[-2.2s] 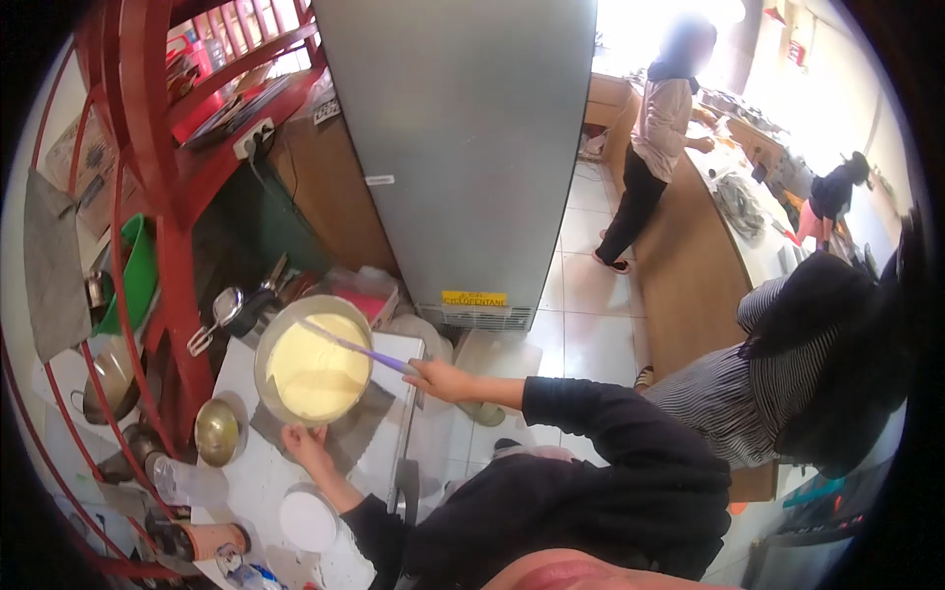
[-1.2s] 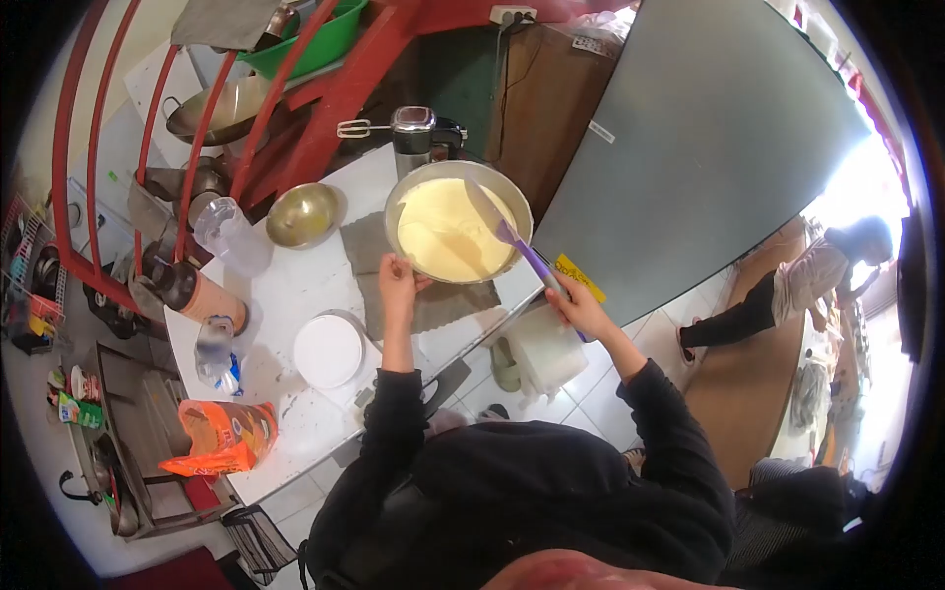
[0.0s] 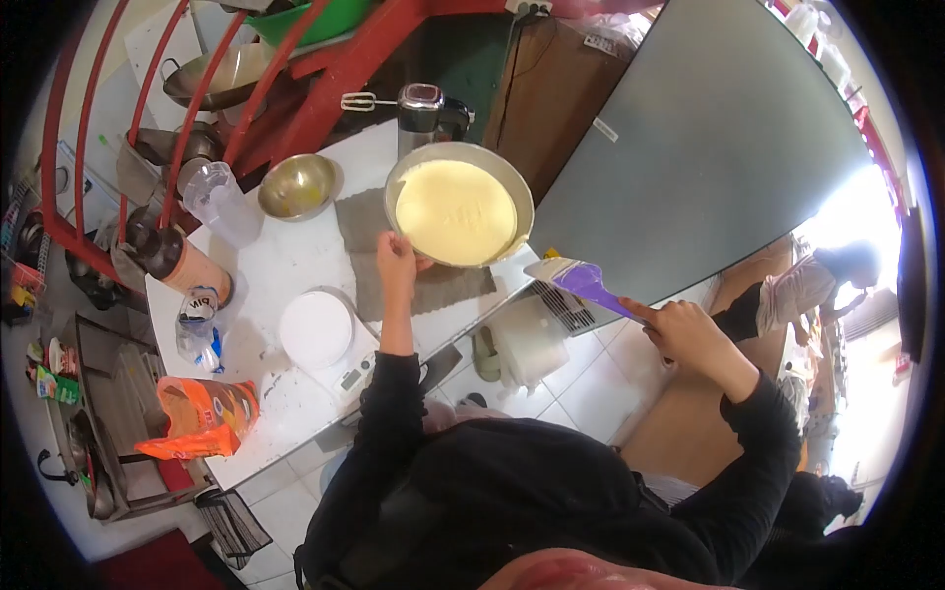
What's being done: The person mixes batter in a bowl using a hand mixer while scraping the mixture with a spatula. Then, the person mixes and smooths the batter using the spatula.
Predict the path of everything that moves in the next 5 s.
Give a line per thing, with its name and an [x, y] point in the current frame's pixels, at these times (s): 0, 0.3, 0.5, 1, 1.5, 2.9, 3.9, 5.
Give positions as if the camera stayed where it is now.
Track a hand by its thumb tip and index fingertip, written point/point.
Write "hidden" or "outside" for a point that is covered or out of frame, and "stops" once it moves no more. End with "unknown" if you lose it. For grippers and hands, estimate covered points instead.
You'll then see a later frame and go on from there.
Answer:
purple silicone spatula: [602, 296] [558, 245] [528, 264] [583, 300] [561, 259] [520, 191] [551, 278] [576, 222]
left hand: [407, 236]/[405, 238] [406, 236]/[405, 238] [407, 236]/[405, 238] [406, 237]/[405, 236] [406, 237]/[405, 236] [411, 244]/[412, 243] [413, 244]/[411, 247] [420, 250]/[416, 253]
right hand: [657, 326]/[633, 295] [593, 278]/[580, 273] [552, 284]/[547, 301] [610, 319]/[614, 338] [595, 292]/[581, 267] [545, 169]/[562, 162] [603, 312]/[579, 280] [616, 247]/[605, 226]

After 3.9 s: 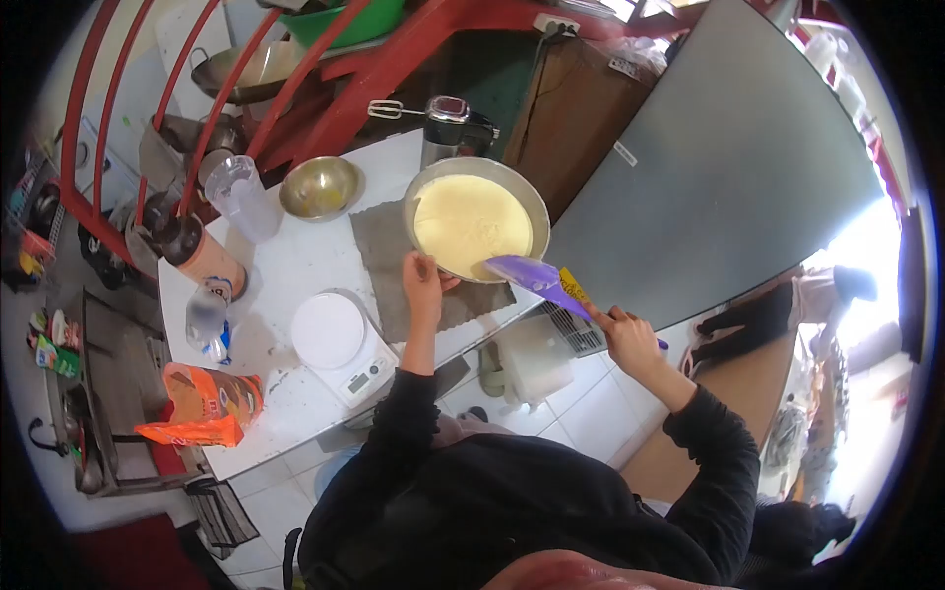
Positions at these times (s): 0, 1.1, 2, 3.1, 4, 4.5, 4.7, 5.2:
purple silicone spatula: [564, 298] [592, 244] [558, 286] [552, 302] [564, 319] [566, 309] [562, 305] [584, 261]
large metal mixing bowl of batter: [475, 220] [475, 220] [485, 220] [503, 223] [496, 221] [477, 221] stops
right hand: [613, 334]/[591, 302] [630, 271]/[620, 250] [583, 334]/[579, 311] [557, 341]/[550, 324] [599, 367]/[585, 334] [596, 359]/[594, 333] [593, 349]/[592, 325] [619, 290]/[612, 271]

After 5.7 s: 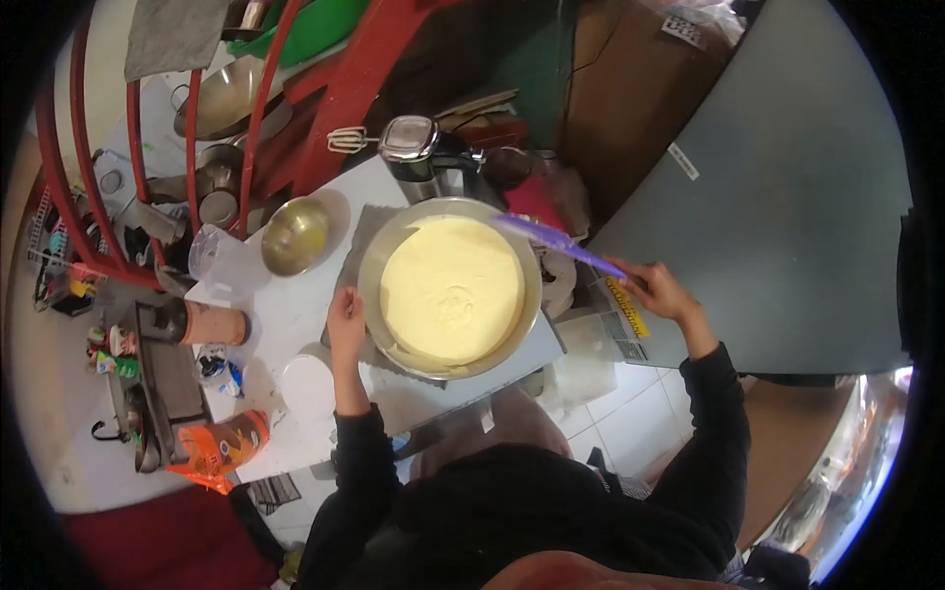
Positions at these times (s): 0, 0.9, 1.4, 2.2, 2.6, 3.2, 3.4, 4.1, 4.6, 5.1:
purple silicone spatula: [579, 254] [555, 315] [406, 361] [453, 389] [469, 381] [524, 284] [519, 247] [486, 259] [448, 266] [475, 262]
left hand: [361, 295]/[361, 298] [345, 295]/[360, 293] [304, 351]/[315, 336] [274, 366]/[272, 352] [271, 371]/[266, 357] [253, 392]/[248, 382] [250, 395]/[245, 386] [270, 394]/[261, 380] [278, 393]/[270, 375] [345, 338]/[337, 314]
right hand: [622, 282]/[613, 257] [602, 343]/[592, 322] [418, 376]/[414, 350] [510, 409]/[478, 386] [522, 388]/[490, 370] [557, 284]/[537, 280] [528, 242]/[535, 243] [520, 264]/[502, 251] [482, 275]/[464, 260] [503, 262]/[483, 247]

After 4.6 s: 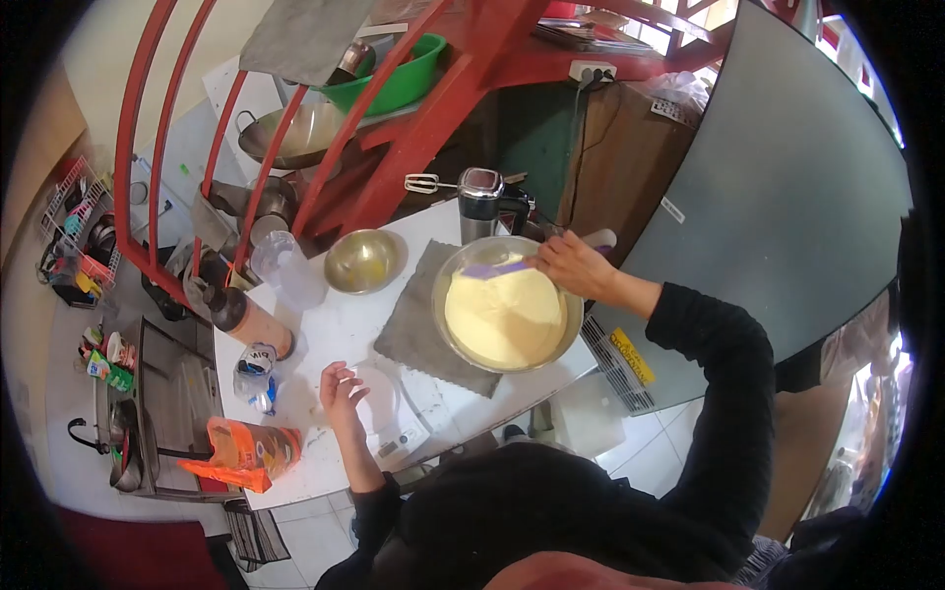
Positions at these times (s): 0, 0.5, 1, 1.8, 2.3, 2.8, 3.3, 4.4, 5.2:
purple silicone spatula: [529, 263] [557, 249] [544, 306] [615, 382] [648, 363] [618, 365] [643, 326] [679, 320] [636, 314]
left hand: [349, 382]/[343, 364] [428, 330]/[420, 311] [435, 328]/[430, 313] [448, 333]/[442, 326] stops
right hand: [554, 268]/[540, 258] [578, 245]/[562, 239] [593, 303]/[590, 298] [640, 396]/[646, 400] [682, 377]/[682, 375] [661, 400]/[636, 373] [660, 372]/[671, 356] [702, 353]/[707, 339] [662, 328]/[660, 312]

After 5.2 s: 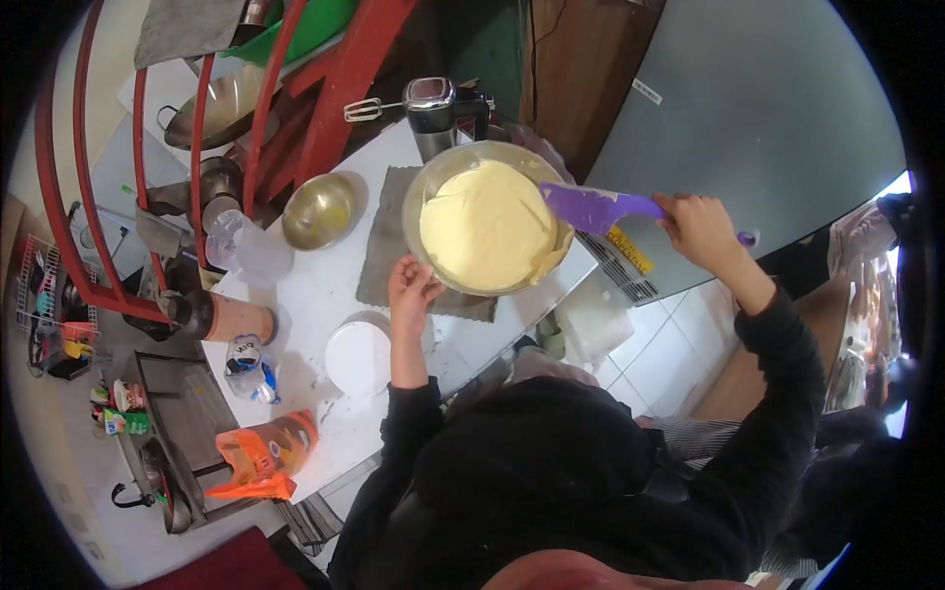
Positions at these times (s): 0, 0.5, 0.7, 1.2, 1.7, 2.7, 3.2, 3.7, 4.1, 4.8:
purple silicone spatula: [635, 208] [598, 193] [563, 182] [548, 225] [541, 219] [648, 234] [610, 216] [551, 261] [574, 253] [593, 248]
right hand: [667, 221]/[662, 204] [601, 193]/[596, 184] [571, 186]/[567, 174] [564, 216]/[584, 214] [630, 232]/[586, 208] [720, 265]/[689, 230] [664, 223]/[650, 204] [608, 289]/[599, 270] [636, 298]/[627, 269] [650, 288]/[642, 262]

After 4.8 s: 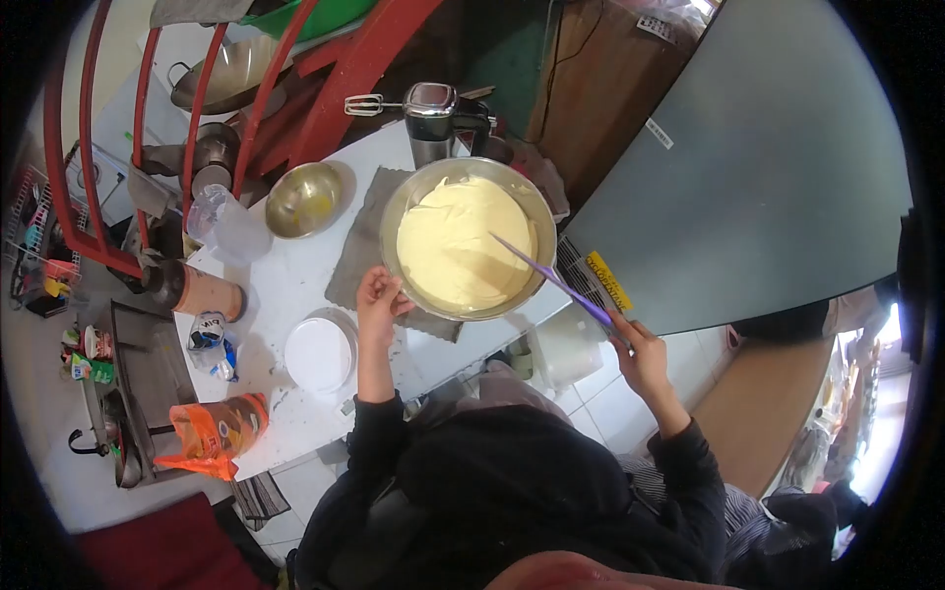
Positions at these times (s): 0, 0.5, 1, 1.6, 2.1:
purple silicone spatula: [567, 289] [575, 285] [602, 290] [599, 285] [576, 275]
large metal mixing bowl of batter: [468, 239] [470, 239] [451, 243] [457, 240] [449, 238]
right hand: [618, 340]/[614, 313] [633, 320]/[627, 299] [639, 328]/[629, 304] [630, 323]/[624, 298] [608, 329]/[605, 299]

